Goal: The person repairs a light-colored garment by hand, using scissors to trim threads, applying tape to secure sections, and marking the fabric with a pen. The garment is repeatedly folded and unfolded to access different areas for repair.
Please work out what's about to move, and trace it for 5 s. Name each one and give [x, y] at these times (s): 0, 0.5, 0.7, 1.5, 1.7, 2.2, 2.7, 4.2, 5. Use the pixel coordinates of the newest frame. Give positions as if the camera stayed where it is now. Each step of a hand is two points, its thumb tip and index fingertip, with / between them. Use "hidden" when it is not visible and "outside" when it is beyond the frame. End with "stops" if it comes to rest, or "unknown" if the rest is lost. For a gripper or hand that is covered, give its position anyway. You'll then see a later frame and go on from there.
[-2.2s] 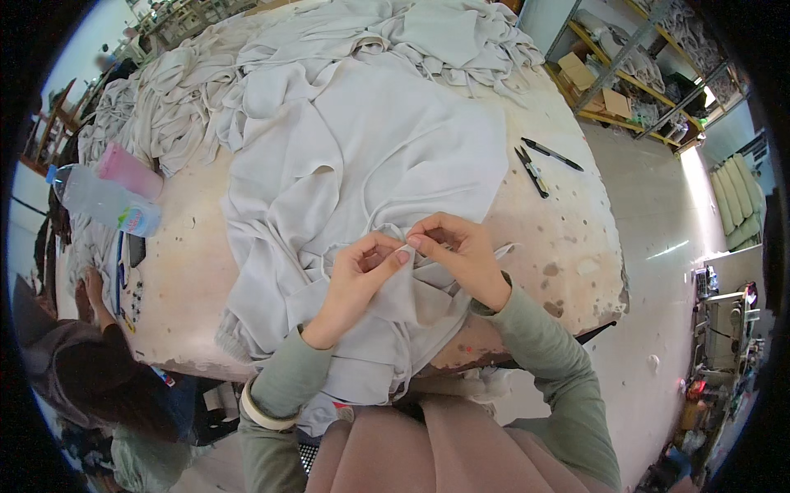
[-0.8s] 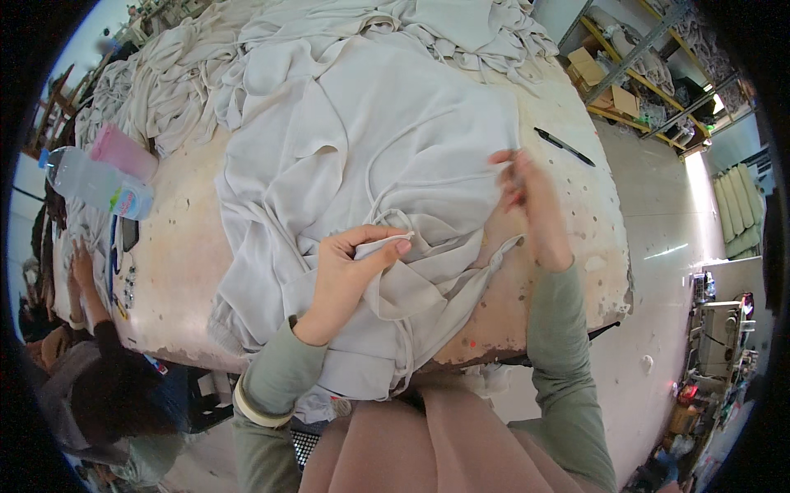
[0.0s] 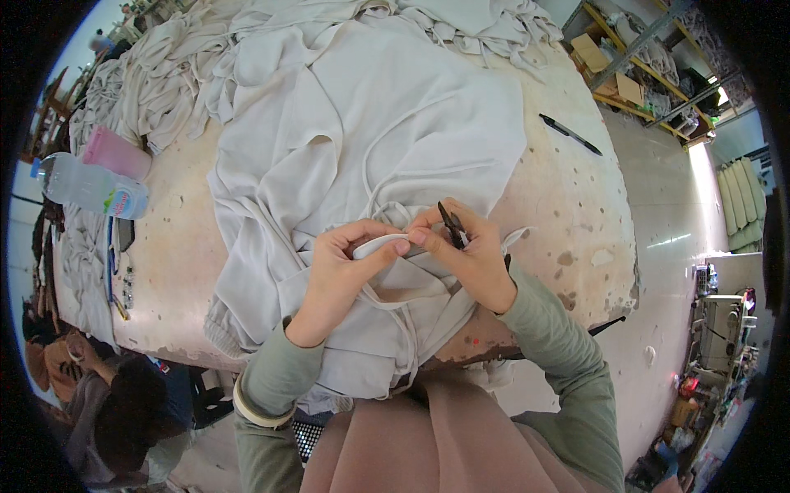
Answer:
black thread snips: [454, 227] [448, 220] [439, 229] [437, 239] [439, 241] [440, 241] [442, 241] [441, 235] [449, 226]
right hand: [417, 234]/[418, 229] [430, 224]/[431, 215] [428, 236]/[434, 225] [419, 245]/[428, 243] [420, 245]/[429, 245] [419, 242]/[424, 248] [418, 246]/[423, 247] [418, 239]/[423, 242] [417, 236]/[417, 223]

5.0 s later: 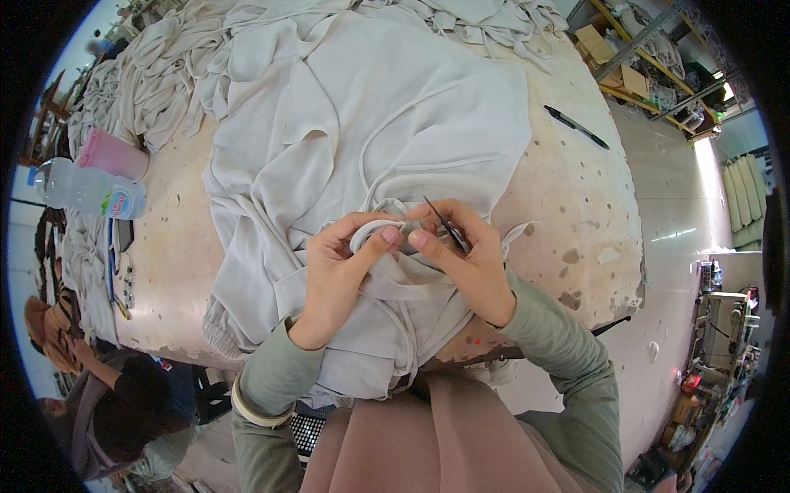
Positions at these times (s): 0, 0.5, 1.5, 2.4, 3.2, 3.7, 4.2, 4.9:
black thread snips: [448, 227] [448, 215] [428, 236] [429, 243] [431, 234] [447, 228] [444, 221] [528, 159]
left hand: [391, 232]/[394, 224] [402, 243]/[408, 243] [383, 227]/[390, 228] [384, 234]/[394, 247] unknown
right hand: [416, 234]/[417, 221] [422, 230]/[414, 231] [414, 240]/[422, 231] [413, 250]/[423, 235] [416, 242]/[427, 229] [423, 234]/[428, 213] [422, 226]/[415, 228] [500, 162]/[507, 148]

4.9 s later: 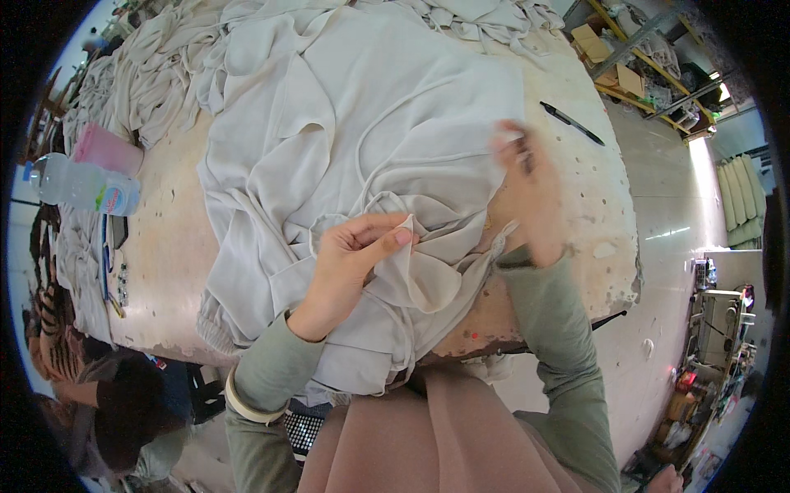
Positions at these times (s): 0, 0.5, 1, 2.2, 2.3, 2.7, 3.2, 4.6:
black thread snips: [523, 153] [580, 150] [589, 173] stops
roll of masking tape: [249, 404] [251, 411] [253, 423] [255, 397] [255, 397] [258, 397] [258, 412] [390, 274]
left hand: [403, 234]/[410, 221] [399, 223]/[396, 213] [353, 199]/[352, 179] [394, 200]/[388, 170] [395, 202]/[391, 174] [383, 195]/[385, 164] [258, 43]/[275, 15] [406, 318]/[406, 297]
right hand: [496, 156]/[503, 143] [555, 142]/[559, 131] [509, 233]/[506, 219] [431, 192]/[417, 191] [434, 189]/[418, 193] [432, 191]/[432, 183] [270, 420]/[280, 301] [422, 330]/[427, 317]

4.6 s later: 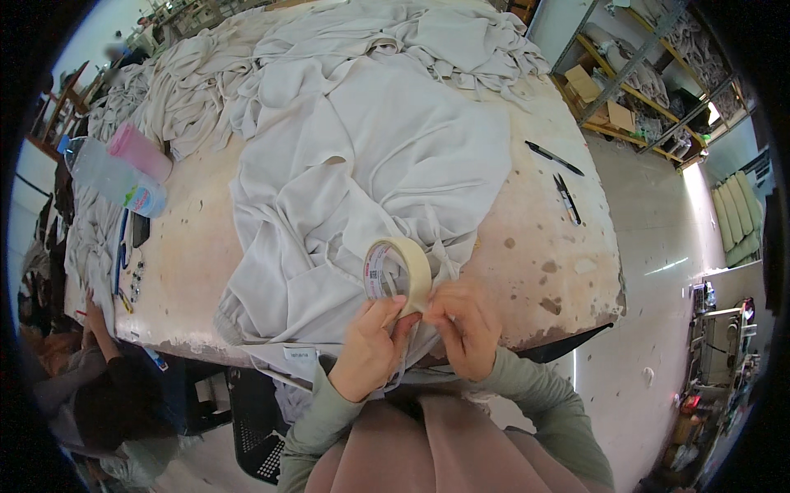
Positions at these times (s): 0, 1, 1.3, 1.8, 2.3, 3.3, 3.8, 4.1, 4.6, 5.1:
light gray garment: [355, 222] [354, 223] [353, 223] [358, 214] [357, 218] [357, 260] [367, 269] [352, 269] [363, 269] [360, 261]
roll of masking tape: [396, 276] [357, 278] [339, 246] [333, 238] [351, 229] [231, 400] [274, 437] [236, 421] [311, 413] [270, 431]
left hand: [408, 318]/[409, 295] [375, 303]/[390, 271] [394, 266]/[398, 238] [397, 250]/[389, 224] [406, 251]/[396, 243] [166, 400]/[149, 395] [320, 370]/[322, 353] [173, 303]/[150, 295] [397, 326]/[402, 304] [242, 308]/[241, 301]
right hand: [421, 325]/[426, 310] [425, 195]/[433, 194] [436, 206]/[445, 202] [416, 208]/[422, 209] [423, 233]/[428, 219] [554, 167]/[549, 174] [613, 167]/[604, 168] [615, 167]/[610, 170] [531, 205]/[528, 189] [454, 281]/[454, 272]

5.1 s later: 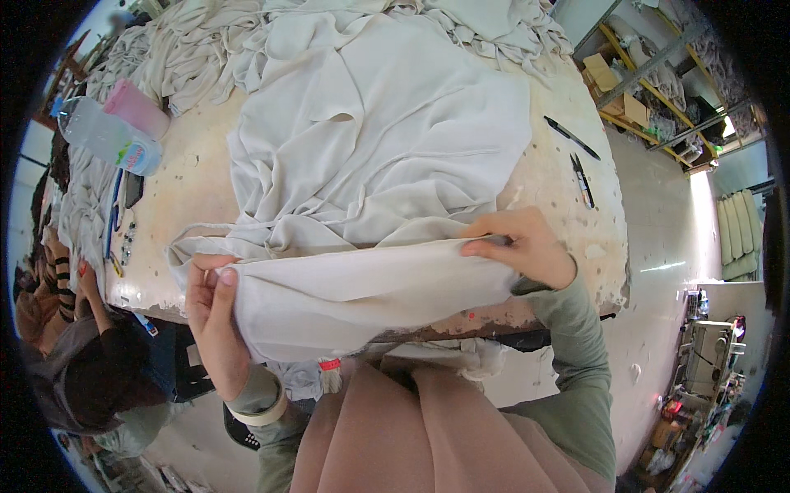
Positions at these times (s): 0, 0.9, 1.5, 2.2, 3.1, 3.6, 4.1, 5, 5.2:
light gray garment: [364, 222] [348, 204] [336, 195] [340, 187] [325, 189] [366, 192] [377, 231] [348, 216] [335, 213]
roll of masking tape: [258, 405] [238, 409] [234, 338] [213, 383] [209, 384] [250, 426] [242, 421] [279, 409] [299, 396]
left hand: [233, 269]/[232, 261] [162, 292]/[165, 288] [317, 176]/[331, 170] [128, 189]/[145, 179] [113, 213]/[125, 206] [315, 365]/[316, 349] [174, 346]/[177, 337] [299, 249]/[279, 212] [415, 261]/[412, 232]
right hand: [465, 251]/[465, 241] [507, 114]/[504, 88] [364, 223]/[376, 210] [426, 206]/[422, 207] [514, 185]/[506, 188] [456, 242]/[444, 213] [588, 296]/[583, 278] [499, 250]/[490, 212] [448, 260]/[438, 221]

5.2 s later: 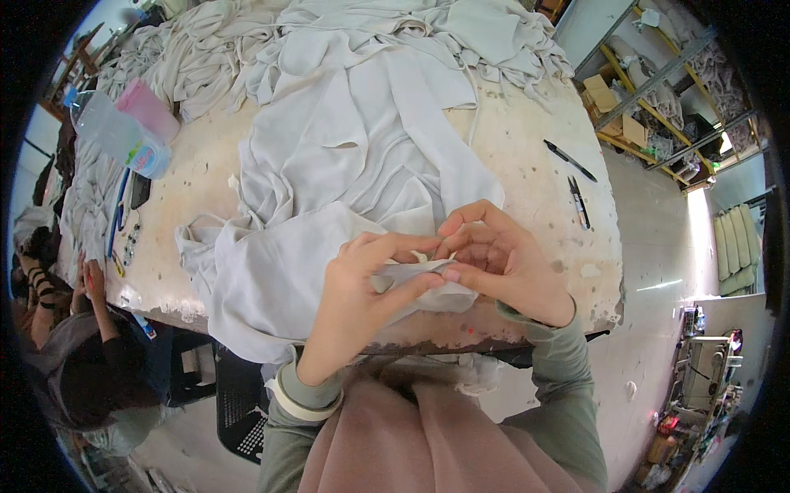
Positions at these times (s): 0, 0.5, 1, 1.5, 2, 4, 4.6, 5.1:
light gray garment: [346, 228] [348, 223] [339, 224] [337, 217] [333, 230] [373, 273] [359, 270] [376, 266]
roll of masking tape: [304, 402] [288, 409] [272, 421] [276, 440] [257, 418] [262, 411] [271, 388] [289, 387]
left hand: [420, 277]/[417, 249] [329, 238]/[337, 253] [281, 250]/[261, 224] [266, 322]/[269, 299] [119, 302]/[124, 271] [331, 244]/[340, 250] [419, 264]/[418, 245] [344, 200]/[340, 178]
right hand: [451, 277]/[442, 239] [449, 269]/[442, 263] [401, 279]/[398, 265] [430, 235]/[424, 225] [497, 193]/[497, 192] [572, 212]/[573, 203] [478, 252]/[465, 223] [501, 294]/[498, 279]

